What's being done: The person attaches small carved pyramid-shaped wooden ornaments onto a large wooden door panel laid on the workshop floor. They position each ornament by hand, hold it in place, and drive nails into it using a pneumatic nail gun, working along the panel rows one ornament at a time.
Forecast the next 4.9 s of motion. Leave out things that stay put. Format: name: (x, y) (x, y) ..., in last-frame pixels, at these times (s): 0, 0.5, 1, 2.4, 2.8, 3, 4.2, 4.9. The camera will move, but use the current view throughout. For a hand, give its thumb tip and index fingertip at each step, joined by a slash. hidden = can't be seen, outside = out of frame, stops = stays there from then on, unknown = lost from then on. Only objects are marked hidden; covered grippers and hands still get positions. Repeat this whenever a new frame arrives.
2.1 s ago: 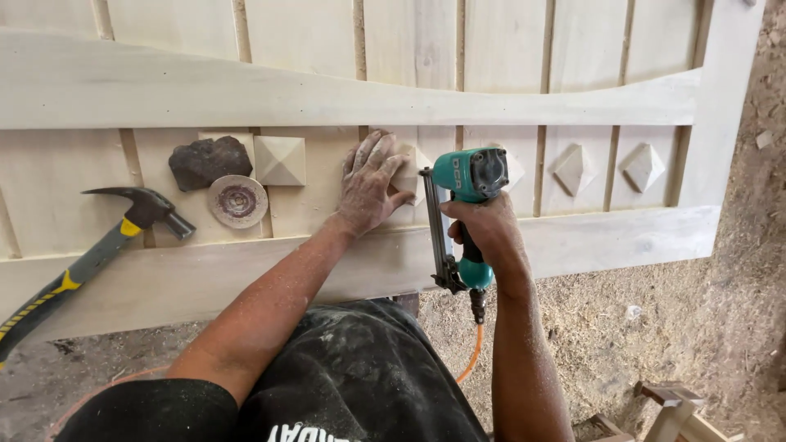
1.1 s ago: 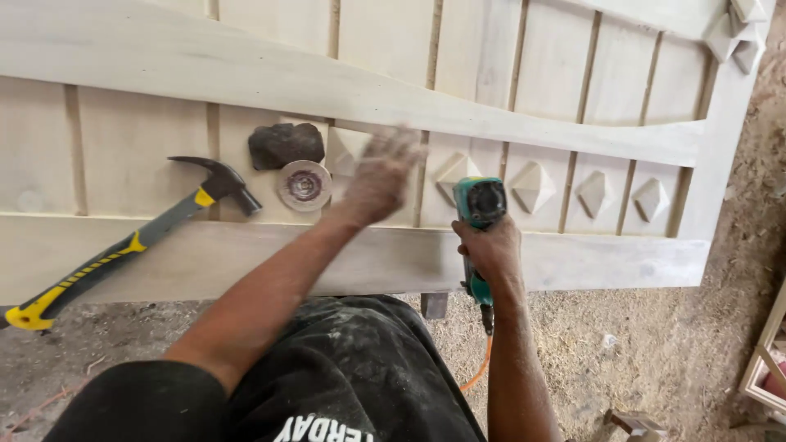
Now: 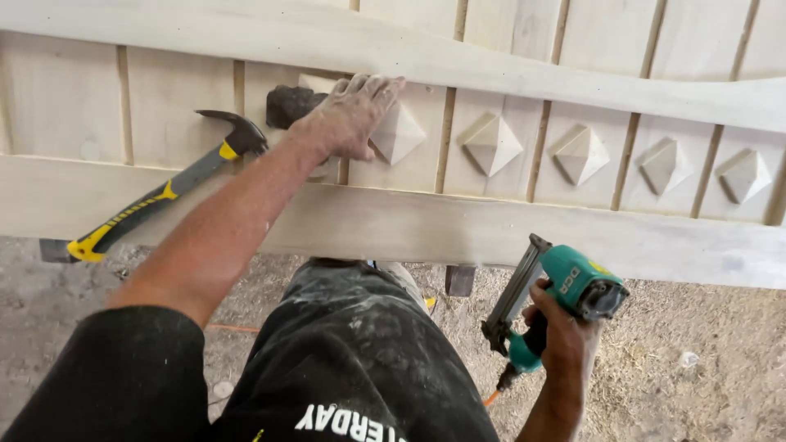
teal pneumatic nail gun: (559, 295) (560, 312) (556, 306) (540, 258) stops
wooden pyramid ornament: (398, 133) (432, 144) (437, 149) (436, 149) (435, 151) (435, 150) (449, 156) (451, 153)
left hand: (364, 162)/(403, 98) (404, 158)/(445, 108) (395, 147)/(432, 83) (403, 155)/(443, 119) (404, 155)/(442, 120) (403, 157)/(441, 118) (416, 152)/(455, 131) (416, 157)/(453, 128)
right hand: (533, 292)/(545, 286) (533, 303)/(543, 297) (527, 298)/(540, 290) (512, 257)/(520, 251) stops

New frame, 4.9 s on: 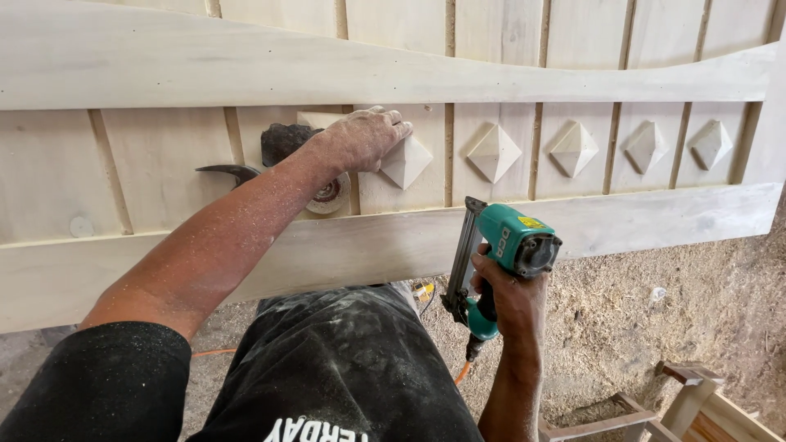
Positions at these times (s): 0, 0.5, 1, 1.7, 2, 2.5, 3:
teal pneumatic nail gun: (501, 254) (462, 204) (453, 188) (437, 199) (407, 189) (520, 307) (492, 313)
dark flat sanding pad: (285, 140) (285, 140) (285, 140) (285, 140) (285, 140) (285, 140) (310, 171)
wooden pyramid ornament: (405, 161) (401, 160) (398, 162) (390, 153) (397, 147) (388, 187) (388, 187)
left hand: (372, 163)/(407, 130) (379, 151)/(407, 127) (388, 148)/(406, 134) (391, 146)/(409, 133) (390, 155)/(410, 131) (282, 165)/(291, 139) (317, 185)/(325, 133)
right hand: (476, 259)/(482, 250) (437, 209)/(441, 206) (430, 197)/(440, 195) (413, 210)/(420, 209) (398, 210)/(422, 176) (488, 302)/(504, 296) (461, 311)/(474, 301)

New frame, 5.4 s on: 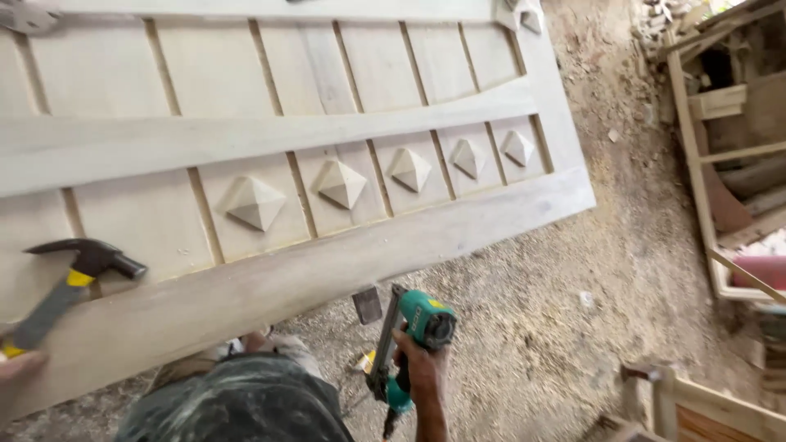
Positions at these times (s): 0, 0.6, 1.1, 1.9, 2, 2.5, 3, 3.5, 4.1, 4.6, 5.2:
teal pneumatic nail gun: (418, 331) (398, 361) (408, 366) (410, 308) (408, 306) (398, 292) (397, 289) stops
yellow and grey claw hammer: (52, 308) (256, 219) (342, 187) stops
wooden pyramid ornament: hidden hidden (219, 208) (257, 215) (259, 216) (265, 215) (268, 213) stops
left hand: (68, 349)/(51, 333) (269, 244)/(254, 226) (234, 226)/(221, 199) (243, 248)/(231, 205) (242, 246)/(234, 202) (245, 242)/(251, 189) (278, 247)/(243, 210) (277, 246)/(243, 209) (277, 244)/(243, 207) (277, 243)/(243, 206) (248, 238)/(215, 199)
right hand: (397, 332)/(403, 328) (374, 363)/(382, 360) (384, 363)/(392, 362) (385, 311)/(394, 303) (381, 308)/(391, 299) (372, 298)/(382, 288) (370, 295)/(381, 285) stops

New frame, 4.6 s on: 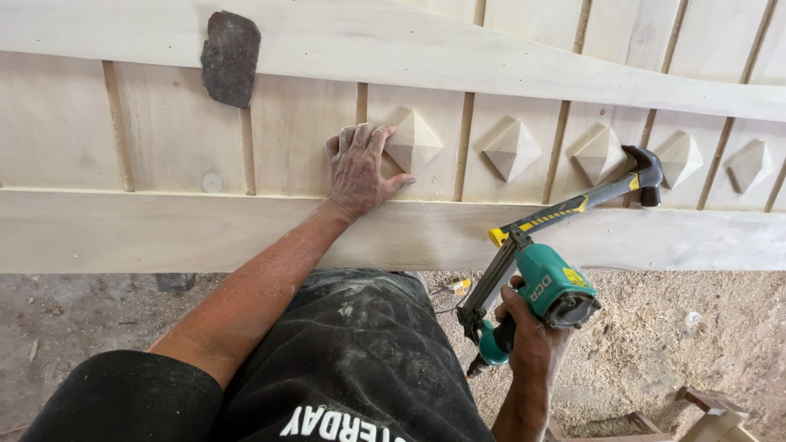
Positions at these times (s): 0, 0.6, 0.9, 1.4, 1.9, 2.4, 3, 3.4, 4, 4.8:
teal pneumatic nail gun: (540, 296) (546, 298) (539, 291) (539, 292) (538, 289) (541, 239) (545, 235) (542, 231) (506, 174) (477, 189)
wooden pyramid ornament: (413, 142) (414, 140) (417, 143) (414, 139) (415, 137) (431, 141) (449, 146) (449, 144) (444, 140) (445, 139)
left hand: (411, 185)/(390, 130) (382, 168)/(363, 111) (413, 189)/(399, 112) (411, 180)/(393, 108) (411, 183)/(387, 105) (386, 153)/(391, 101) (420, 153)/(460, 115) (421, 151)/(460, 114) (421, 147)/(460, 113) (424, 146)/(447, 121)
right hand: (505, 290)/(519, 280) (510, 291)/(525, 281) (505, 286)/(520, 274) (506, 286)/(521, 274) (506, 286)/(520, 274) (515, 239)/(523, 231) (517, 233)/(523, 227) (514, 230)/(521, 223) (482, 176)/(486, 179) (452, 193)/(459, 202)

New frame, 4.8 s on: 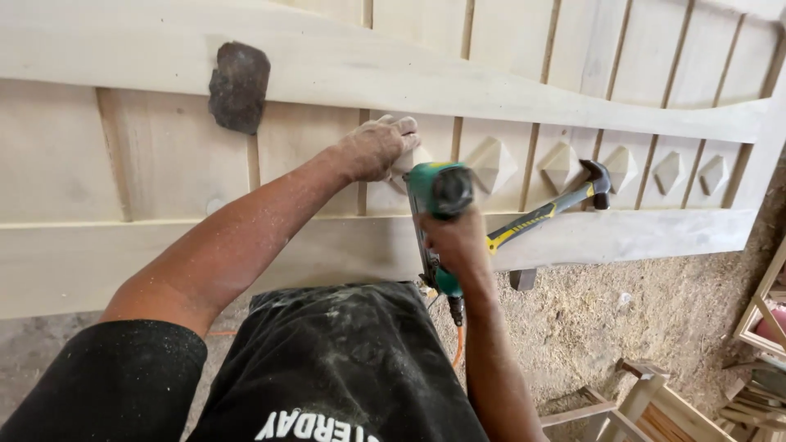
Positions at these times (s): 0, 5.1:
wooden pyramid ornament: (409, 161) (274, 308)
left hand: (389, 167)/(410, 144) outside

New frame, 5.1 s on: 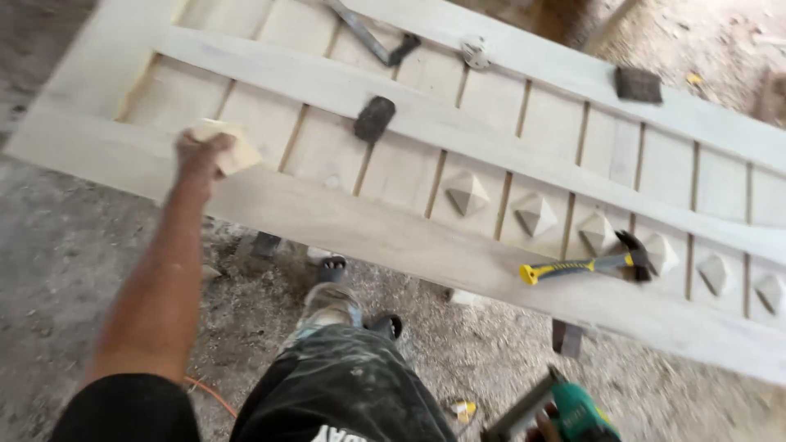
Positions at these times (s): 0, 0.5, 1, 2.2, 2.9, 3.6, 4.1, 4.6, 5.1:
teal pneumatic nail gun: hidden (525, 414) (547, 380) (502, 311) (500, 304) (489, 297) (488, 302) (487, 297) (490, 294)
stack of wooden pyramid ornaments: (228, 146) (198, 122) (209, 158) (251, 150) stops
left hand: (231, 141)/(205, 131) (207, 152)/(201, 146) (216, 185)/(197, 149) (386, 244)/(376, 191) (383, 245)/(367, 196) (392, 253)/(375, 195) (393, 250)/(376, 196) (395, 249)/(380, 197) (383, 247)/(359, 193)

